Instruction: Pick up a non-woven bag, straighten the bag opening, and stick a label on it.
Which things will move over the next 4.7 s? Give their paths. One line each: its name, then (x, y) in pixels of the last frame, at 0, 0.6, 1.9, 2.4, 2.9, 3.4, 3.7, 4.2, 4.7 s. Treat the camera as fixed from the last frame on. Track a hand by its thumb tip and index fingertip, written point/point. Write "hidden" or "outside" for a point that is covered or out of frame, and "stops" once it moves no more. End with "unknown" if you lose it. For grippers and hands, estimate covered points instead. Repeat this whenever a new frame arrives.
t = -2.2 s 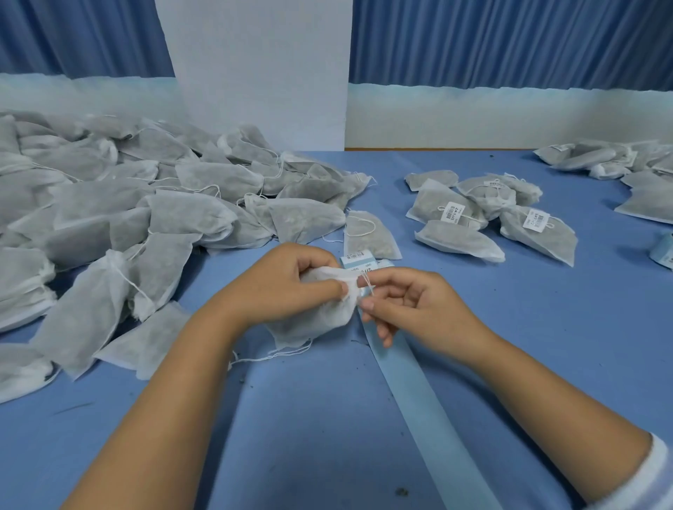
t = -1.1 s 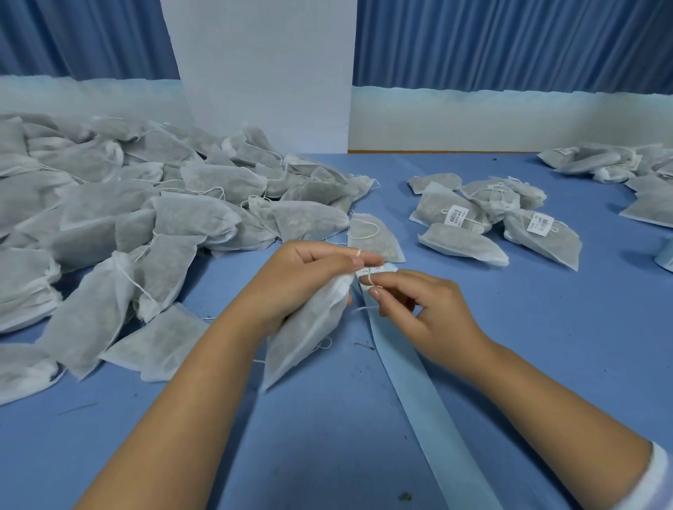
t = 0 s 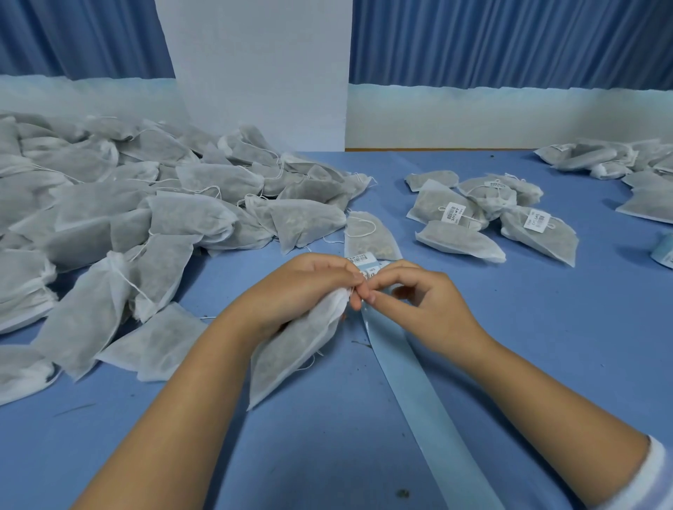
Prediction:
white non-woven drawstring bag: (298, 342) (299, 345) (294, 347) (296, 347) (292, 350) (314, 348) (319, 346) (312, 347) (320, 323)
left hand: (363, 278)/(370, 300) (375, 282)/(367, 288) (360, 284)/(356, 306) (368, 281)/(364, 299) (365, 289)/(368, 312) (366, 269)/(369, 282) (365, 264)/(370, 273) (369, 267)/(370, 287) (328, 263)/(320, 278)
right hand: (363, 298)/(361, 296) (365, 298)/(397, 289) (373, 298)/(364, 290) (361, 299)/(364, 296) (370, 280)/(366, 283) (395, 256)/(395, 263) stops

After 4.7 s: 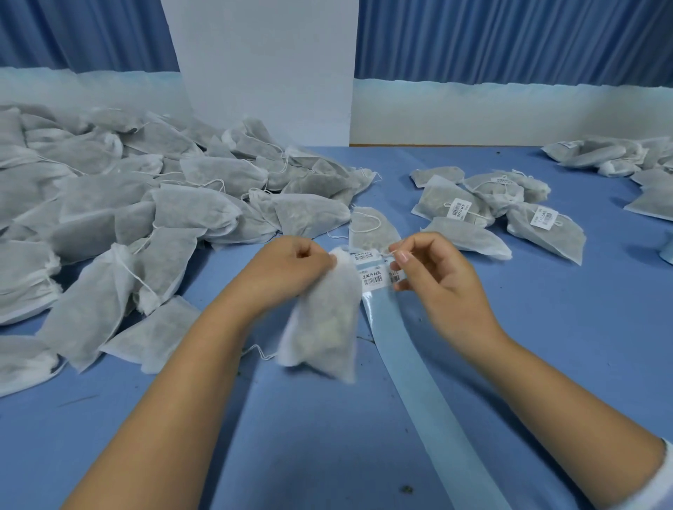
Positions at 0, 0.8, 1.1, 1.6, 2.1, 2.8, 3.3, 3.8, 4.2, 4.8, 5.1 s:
white non-woven drawstring bag: (324, 318) (361, 284) (339, 279) (350, 292) (353, 295) (323, 273) (317, 258) (336, 275) (361, 310) (367, 287) (361, 273)
white barcode label: (372, 278) (372, 278) (372, 278) hidden hidden (367, 292) (367, 283) (377, 246) (386, 215) (401, 215) (398, 244)
left hand: (332, 257)/(324, 273) (372, 247)/(370, 262) (341, 247)/(339, 262) (351, 263)/(358, 276) (359, 268)/(364, 284) (335, 256)/(348, 264) (324, 256)/(356, 263) (340, 258)/(343, 261) (379, 288)/(377, 288) (365, 292)/(366, 289) (358, 270)/(354, 279)
right hand: (398, 254)/(396, 257) (370, 282)/(369, 280) (387, 275)/(376, 276) (377, 304)/(354, 300) (382, 287)/(380, 279) (378, 291)/(369, 269) (382, 278)/(376, 264) (409, 263)/(408, 259) (381, 267)/(387, 228) (400, 251)/(405, 226) (411, 247)/(412, 248)

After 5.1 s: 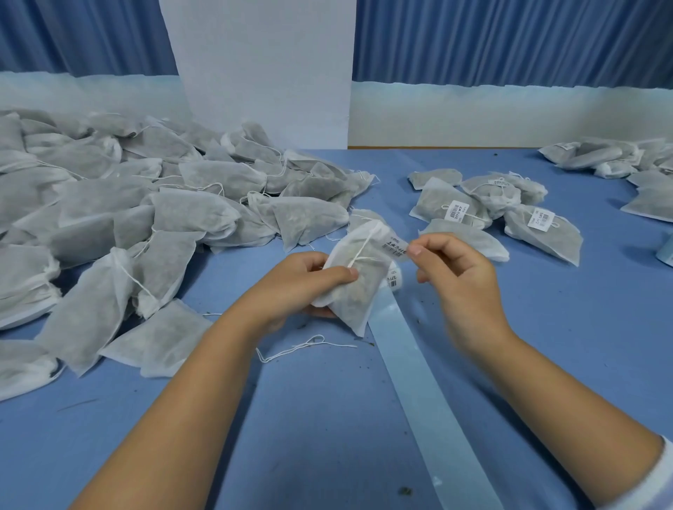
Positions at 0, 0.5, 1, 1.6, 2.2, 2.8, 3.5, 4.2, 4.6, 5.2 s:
white non-woven drawstring bag: (360, 276) (368, 290) (366, 296) (377, 289) (356, 247) (509, 231) (529, 276) stops
white non-woven drawstring bag: (309, 219) (309, 219) (309, 219) (309, 219) (309, 219) (309, 219) (309, 219) (299, 217) (366, 235) (355, 258)
white barcode label: (394, 247) (376, 268) (373, 276) (379, 272) (346, 231) (518, 230) hidden hidden hidden hidden
left hand: (357, 273)/(352, 281) (376, 288)/(367, 279) (369, 254)/(365, 284) (367, 255)/(369, 279) (334, 228)/(348, 253) (290, 261)/(292, 264) (307, 259)/(304, 228) (266, 223)/(259, 224) (308, 229)/(305, 223) (323, 242)/(333, 220)
right hand: (408, 249)/(409, 250) (387, 263)/(385, 264) (376, 276)/(383, 266) (391, 256)/(390, 249) (373, 279)/(388, 224) (421, 248)/(431, 206) (389, 266)/(377, 256) (388, 274)/(375, 263) (382, 269)/(397, 226) (384, 265)/(393, 301)

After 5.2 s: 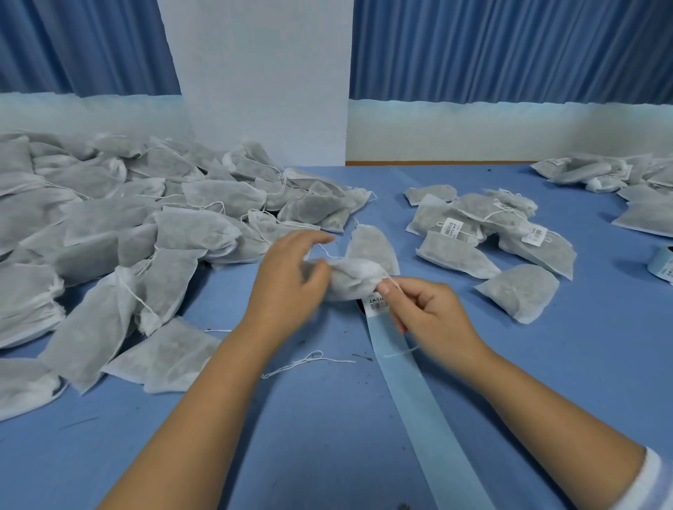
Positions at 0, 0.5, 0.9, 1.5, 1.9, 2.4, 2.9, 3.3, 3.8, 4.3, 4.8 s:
white non-woven drawstring bag: (350, 279) (333, 293) (324, 332) (321, 334) (321, 332) (325, 335) (327, 337) (324, 337) (326, 337) (326, 334) (327, 341)
left hand: (321, 259)/(331, 238) (370, 297)/(366, 306) (363, 303)/(365, 319) (368, 290)/(376, 305) (362, 291)/(368, 307) (369, 294)/(375, 310) (361, 293)/(367, 304) (359, 290)/(363, 298) (365, 292)/(380, 304) (366, 287)/(381, 294) (365, 299)/(388, 310)
right hand: (380, 282)/(389, 317) (383, 290)/(396, 319) (389, 275)/(384, 280) (383, 287)/(375, 289) (380, 291)/(374, 271) (370, 303)/(368, 305) (366, 304)/(384, 292) (369, 301)/(363, 305) (374, 298)/(370, 297) (367, 304)/(369, 293) (378, 288)/(374, 285)

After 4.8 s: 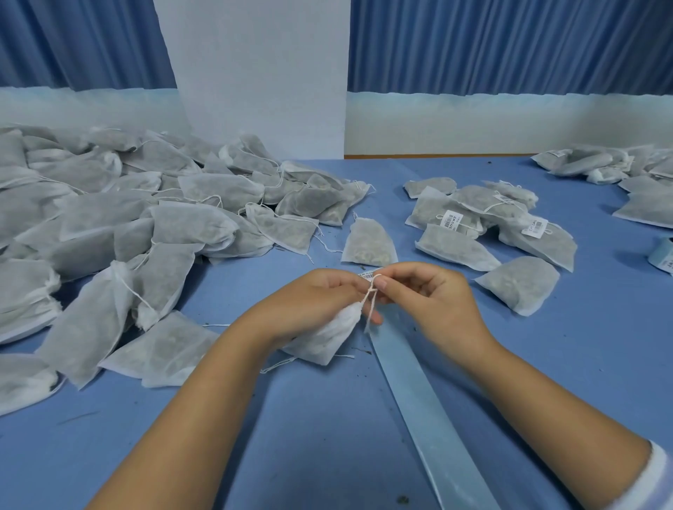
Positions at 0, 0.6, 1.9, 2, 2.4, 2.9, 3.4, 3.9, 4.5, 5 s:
white non-woven drawstring bag: (325, 334) (334, 330) (323, 290) (320, 277) (344, 295) (351, 291) (330, 291) (338, 316) (346, 317) (345, 291)
light blue label backing strip: (414, 393) (414, 393) (414, 393) (414, 393) (414, 393) (414, 393) (422, 396) (428, 398) (427, 400) (416, 399)
left hand: (363, 292)/(387, 303) (364, 277)/(370, 290) (334, 261)/(333, 264) (326, 244)/(332, 254) (324, 237)/(329, 259) (341, 242)/(344, 257) (341, 264)/(339, 272) (345, 285)/(349, 292) (346, 286)/(360, 291) (332, 261)/(345, 258)
right hand: (377, 281)/(373, 278) (403, 258)/(404, 264) (408, 254)/(407, 256) (393, 265)/(393, 266) (366, 291)/(361, 287) (364, 294)/(358, 290) (382, 302)/(370, 294) (368, 319)/(353, 272) (379, 288)/(390, 283) (379, 304)/(384, 283)

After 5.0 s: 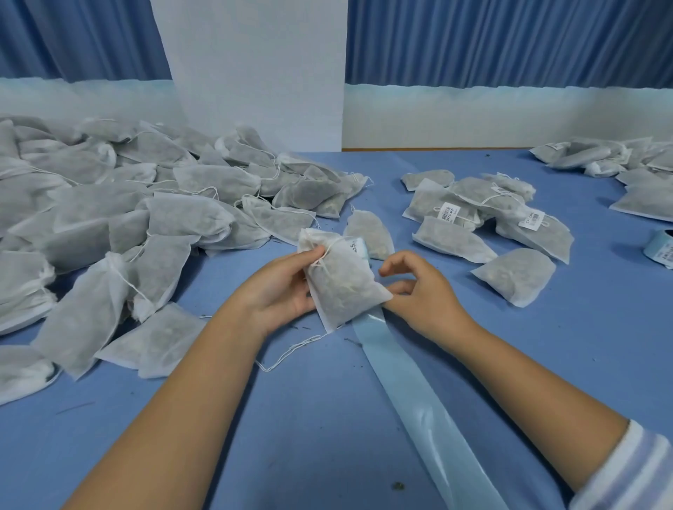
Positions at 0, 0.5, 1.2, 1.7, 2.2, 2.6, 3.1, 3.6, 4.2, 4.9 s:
white non-woven drawstring bag: (342, 282) (315, 299) (336, 310) (333, 307) (331, 310) (350, 328) (338, 309) (343, 313) (356, 311) (371, 304)
white barcode label: (368, 298) (364, 308) (365, 296) (366, 285) (377, 245) (387, 211) (387, 228) (362, 278) (366, 275) (371, 266)
left hand: (329, 252)/(342, 250) (314, 269)/(321, 270) (333, 276)/(353, 280) (330, 276)/(346, 280) (340, 280)/(346, 284) (373, 307)/(370, 307) (356, 294)/(344, 301) (369, 305)/(359, 296) (360, 258)/(363, 282) (364, 265)/(368, 268)
right hand: (375, 295)/(381, 275) (368, 306)/(361, 287) (365, 291)/(364, 275) (370, 293)/(366, 288) (383, 263)/(385, 236) (369, 268)/(383, 220) (391, 246)/(391, 233) (368, 272)/(366, 275) (365, 276)/(376, 255) (379, 261)/(363, 264)

